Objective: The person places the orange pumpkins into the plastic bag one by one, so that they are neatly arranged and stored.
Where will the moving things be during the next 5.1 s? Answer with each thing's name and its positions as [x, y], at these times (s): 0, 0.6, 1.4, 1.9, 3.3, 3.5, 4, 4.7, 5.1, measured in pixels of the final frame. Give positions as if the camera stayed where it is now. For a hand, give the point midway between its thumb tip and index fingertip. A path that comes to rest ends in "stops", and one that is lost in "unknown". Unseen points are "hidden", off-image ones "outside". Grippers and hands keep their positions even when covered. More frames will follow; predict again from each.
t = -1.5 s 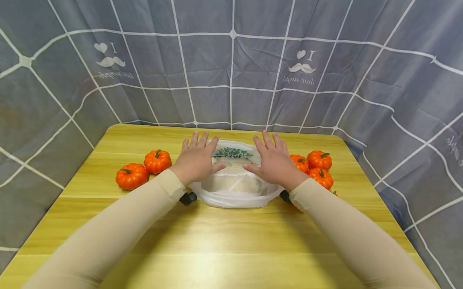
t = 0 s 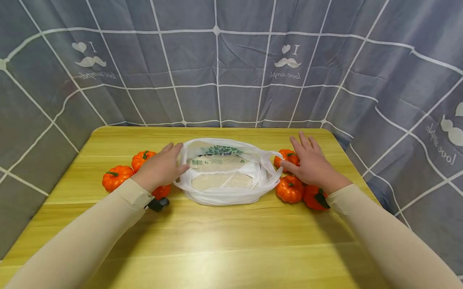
small orange pumpkin: [315, 197] [315, 197] [315, 197] [313, 198] [297, 170] [273, 162] [226, 157] [205, 158] [200, 161]
right hand: [284, 150] [298, 147] [312, 168] [317, 193] [296, 171] [274, 164] [225, 157] [203, 156] [198, 161]

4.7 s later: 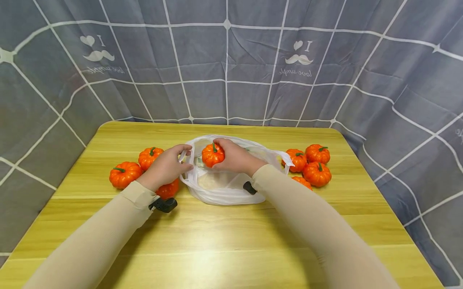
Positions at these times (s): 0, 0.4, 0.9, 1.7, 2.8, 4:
right hand: [210, 154] [205, 159] [202, 160] [204, 160] [292, 174] [293, 192]

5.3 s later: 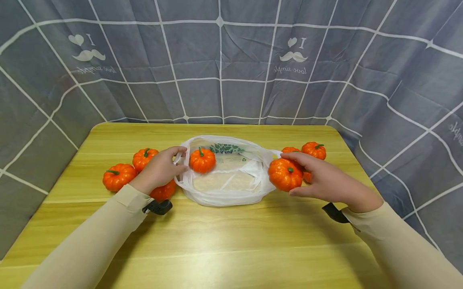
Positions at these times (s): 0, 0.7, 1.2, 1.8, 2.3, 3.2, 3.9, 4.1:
small orange pumpkin: [286, 174] [236, 160] [230, 159] [224, 159] stops
right hand: [283, 175] [233, 160] [226, 158] [222, 159] [221, 158] [223, 156] [270, 141] [289, 145]

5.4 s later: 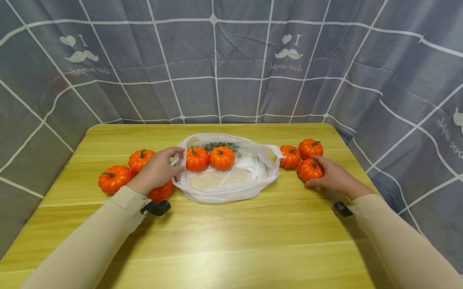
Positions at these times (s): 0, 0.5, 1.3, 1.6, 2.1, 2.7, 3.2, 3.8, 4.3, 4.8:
small orange pumpkin: [310, 170] [310, 170] [304, 151] [286, 147] [248, 156] [247, 159] [246, 156] stops
right hand: [305, 169] [305, 169] [298, 150] [280, 147] [244, 155] [242, 158] [242, 156] [246, 157] stops

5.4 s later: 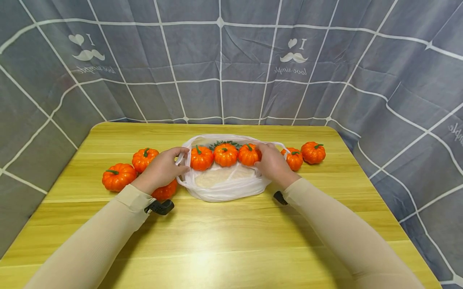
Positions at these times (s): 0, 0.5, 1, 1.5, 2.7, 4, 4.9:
small orange pumpkin: [293, 159] [293, 159] [293, 159] [293, 159] [291, 159] [295, 147] [258, 141]
right hand: [253, 155] [266, 144] [293, 141] [293, 149] [288, 157] [293, 146] [256, 140]

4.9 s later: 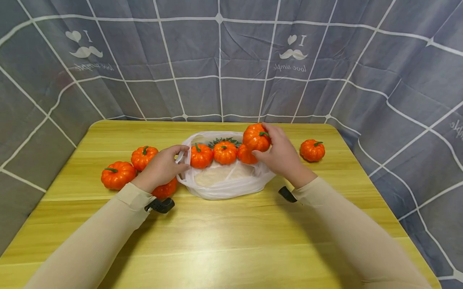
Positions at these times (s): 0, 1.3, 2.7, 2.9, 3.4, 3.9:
small orange pumpkin: [257, 138] [212, 175] [205, 176] stops
right hand: [256, 137] [209, 174] [206, 174] [205, 174] [214, 166] [267, 134]

